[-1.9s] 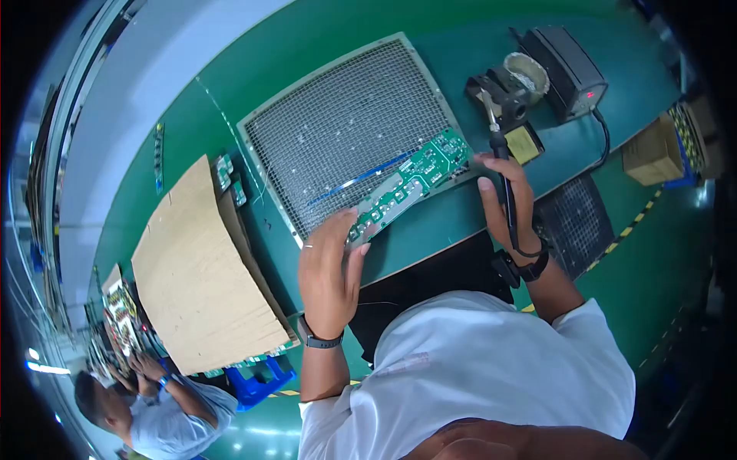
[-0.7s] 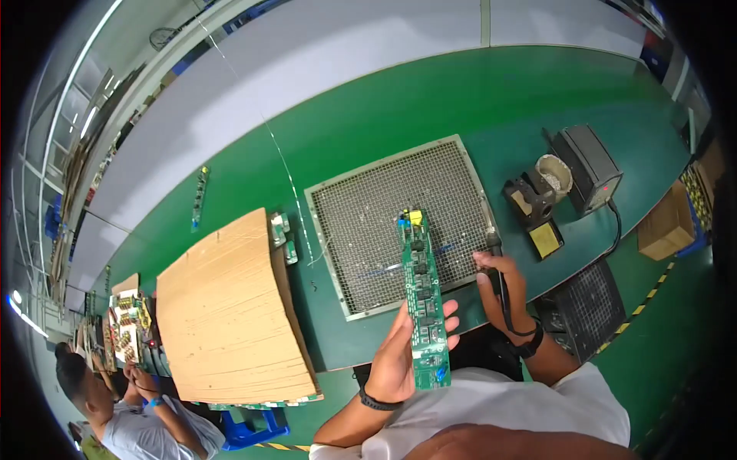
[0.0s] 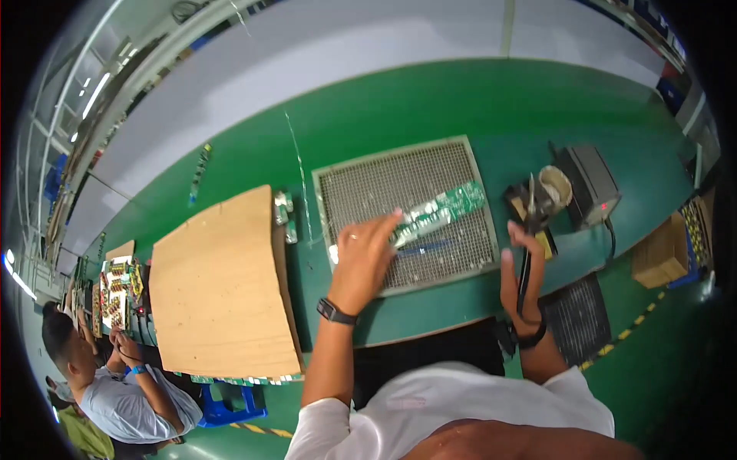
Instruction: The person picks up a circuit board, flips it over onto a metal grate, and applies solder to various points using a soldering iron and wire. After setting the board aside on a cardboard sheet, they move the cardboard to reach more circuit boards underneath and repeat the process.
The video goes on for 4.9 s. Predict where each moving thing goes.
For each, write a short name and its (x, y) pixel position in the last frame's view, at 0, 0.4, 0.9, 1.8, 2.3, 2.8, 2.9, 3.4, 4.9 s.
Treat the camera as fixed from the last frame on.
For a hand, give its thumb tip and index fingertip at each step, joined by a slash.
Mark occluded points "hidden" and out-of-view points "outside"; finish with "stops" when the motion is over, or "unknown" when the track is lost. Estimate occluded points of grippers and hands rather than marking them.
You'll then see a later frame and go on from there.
long green circuit board: (417, 220) (420, 235) (424, 242) stops
black-handled soldering iron: (530, 228) (520, 219) (520, 219) (524, 226) (494, 258) (482, 257) (485, 272) (497, 274) (573, 219)
thin silver solder wire: (303, 184) (303, 184) (303, 184) (346, 216) (353, 223) (344, 219) (350, 210) (380, 202) (376, 187)
left hand: (388, 251)/(395, 212) (395, 257)/(406, 220) (391, 266)/(400, 234) (412, 290)/(417, 271) (434, 312)/(440, 297) (379, 287)/(378, 281) (383, 284)/(382, 279) (412, 277)/(412, 273) (413, 280)/(415, 278)
right hand: (505, 252)/(512, 233) (500, 238)/(507, 218) (496, 247)/(507, 226) (507, 254)/(510, 235) (487, 285)/(482, 279) (482, 285)/(489, 264) (492, 292)/(499, 271) (511, 291)/(517, 276) (558, 234)/(572, 223)

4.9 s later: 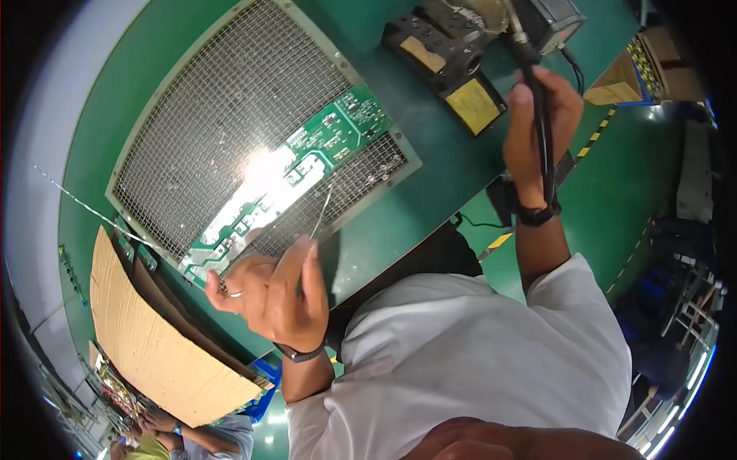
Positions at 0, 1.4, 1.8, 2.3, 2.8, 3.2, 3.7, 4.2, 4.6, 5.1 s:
black-handled soldering iron: (529, 60) (433, 182) (435, 182) (431, 186) (412, 206) (415, 205) (431, 190) (434, 183) (424, 194) (416, 203)
thin silver solder wire: (121, 230) (153, 199) (151, 197) (150, 196) (141, 195) (144, 193) (148, 194) (154, 196) (147, 198) (144, 196)
left hand: (296, 249)/(295, 250) (315, 223)/(311, 216) (317, 221)/(314, 213) (320, 221)/(317, 213) (316, 222)/(312, 209) (315, 223)/(311, 208) (319, 218)/(315, 207) (326, 214)/(321, 204) (325, 216)/(319, 205) (318, 222)/(314, 208)
right hand: (506, 87)/(529, 67) (461, 231)/(463, 180) (462, 227)/(467, 179) (453, 231)/(460, 189) (430, 234)/(424, 221) (431, 230)/(426, 220) (442, 229)/(452, 197) (458, 230)/(464, 184) (436, 227)/(438, 202) (432, 234)/(429, 216)

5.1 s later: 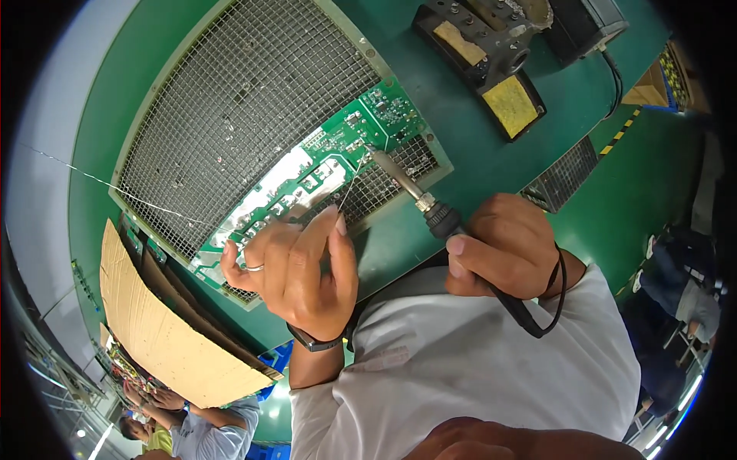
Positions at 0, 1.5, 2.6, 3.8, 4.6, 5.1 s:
black-handled soldering iron: (441, 219) (458, 209) (580, 72) (506, 148) stops
thin silver solder wire: (147, 204) (163, 188) (169, 191) (184, 193) (184, 184) (179, 189)
left hand: (335, 225)/(331, 213) (326, 218)/(322, 208) (331, 223)/(326, 211) (336, 201)/(339, 189) (334, 188)/(325, 184) (319, 180)/(313, 186)
right hand: (454, 250)/(455, 240) (467, 230)/(473, 224) (562, 101)/(585, 82) (537, 212)/(531, 155) (537, 213)/(529, 156) (528, 211)/(527, 156)

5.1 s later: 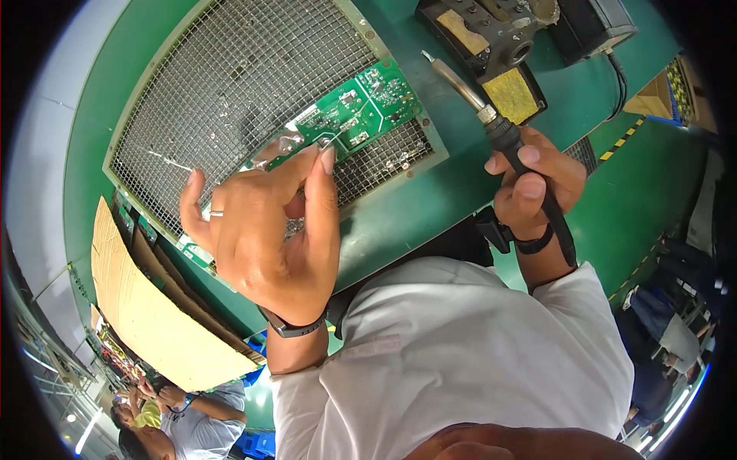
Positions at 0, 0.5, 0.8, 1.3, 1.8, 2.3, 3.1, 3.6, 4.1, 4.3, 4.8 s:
black-handled soldering iron: (502, 133) (480, 158) (480, 155) (467, 161) (438, 173) (436, 176) (391, 206) (339, 215) (340, 216) (338, 216) (356, 221)
thin silver solder wire: (170, 161) (164, 175) (164, 177) (163, 185) (156, 191) (151, 214) (165, 229) (164, 230) (169, 224) (167, 226) (155, 234)
left hand: (312, 158)/(305, 164) (302, 180)/(294, 177) (301, 184)/(293, 179) (291, 197)/(285, 196) (291, 206)/(283, 212) (277, 216)/(263, 214) (255, 244)/(243, 247) (249, 242)/(235, 243) (252, 239)/(239, 240) (248, 239)/(235, 242) (245, 251)/(236, 255)
right hand: (525, 202)/(526, 147) (500, 220)/(510, 158) (514, 202)/(515, 147) (507, 218)/(500, 154) (480, 237)/(478, 163) (472, 252)/(472, 175) (424, 280)/(425, 202) (369, 276)/(366, 207) (370, 281)/(366, 212) (369, 283)/(364, 210) (390, 293)/(383, 221)

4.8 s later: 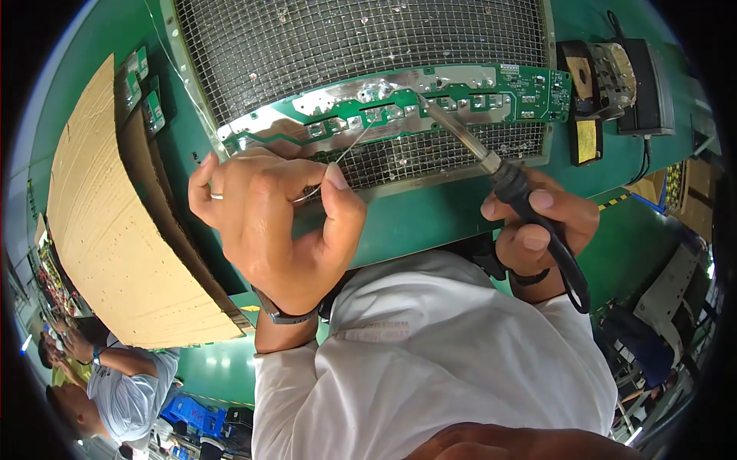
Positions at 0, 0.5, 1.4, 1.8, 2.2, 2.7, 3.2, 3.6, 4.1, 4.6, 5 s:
long green circuit board: (395, 105) (395, 105) (395, 105) (395, 105) (395, 105) (403, 85) (556, 303) (555, 334) hidden hidden hidden
black-handled soldering iron: (509, 183) (475, 179) (456, 185) (626, 129) (628, 123) (633, 129) (602, 160) (604, 155) (561, 152) (562, 150) (570, 144)
thin silver solder wire: (193, 101) (161, 144) (135, 143) (153, 76) (132, 107) (157, 20) stops
left hand: (331, 172)/(323, 171) (300, 187)/(296, 185) (255, 189)/(242, 181) (266, 175)/(265, 165) (213, 183)/(214, 170) (219, 154)/(203, 153) (488, 401)/(511, 418) (470, 395)/(501, 419) unknown
right hand: (527, 260)/(537, 192) (488, 257)/(501, 183) (473, 233)/(493, 194) (603, 149)/(626, 144) (621, 124)/(632, 116) (625, 134)/(635, 124) (590, 166)/(604, 153) (590, 171)/(604, 157) (531, 173)/(529, 156) (532, 168)/(532, 154) (551, 160)/(552, 148)

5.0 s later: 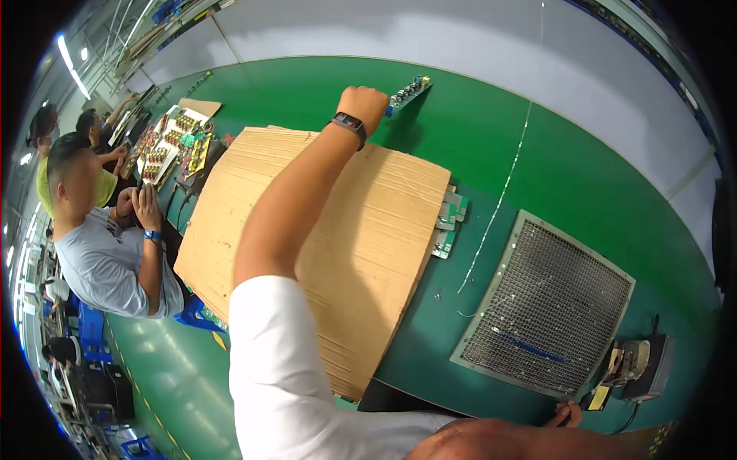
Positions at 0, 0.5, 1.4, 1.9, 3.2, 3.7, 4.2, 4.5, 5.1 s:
long green circuit board: (408, 94) (406, 110) stops
black-handled soldering iron: (585, 401) (582, 403) (578, 395) (575, 403) (601, 424) (602, 410) (599, 406) stops
large brown cardboard sheet: (328, 247) (328, 247) (292, 248) (203, 215) hidden hidden hidden hidden hidden
left hand: (377, 109)/(375, 109) (425, 244)/(424, 194) (390, 277)/(397, 243) (216, 163)/(280, 109) unknown
right hand: (568, 408)/(572, 402) (563, 407)/(567, 400) (558, 405)/(562, 398) (559, 408)/(563, 401) (585, 426)/(586, 426) (590, 409)/(594, 412) (585, 405)/(591, 409) (580, 406)/(587, 409) (579, 403)/(586, 405)

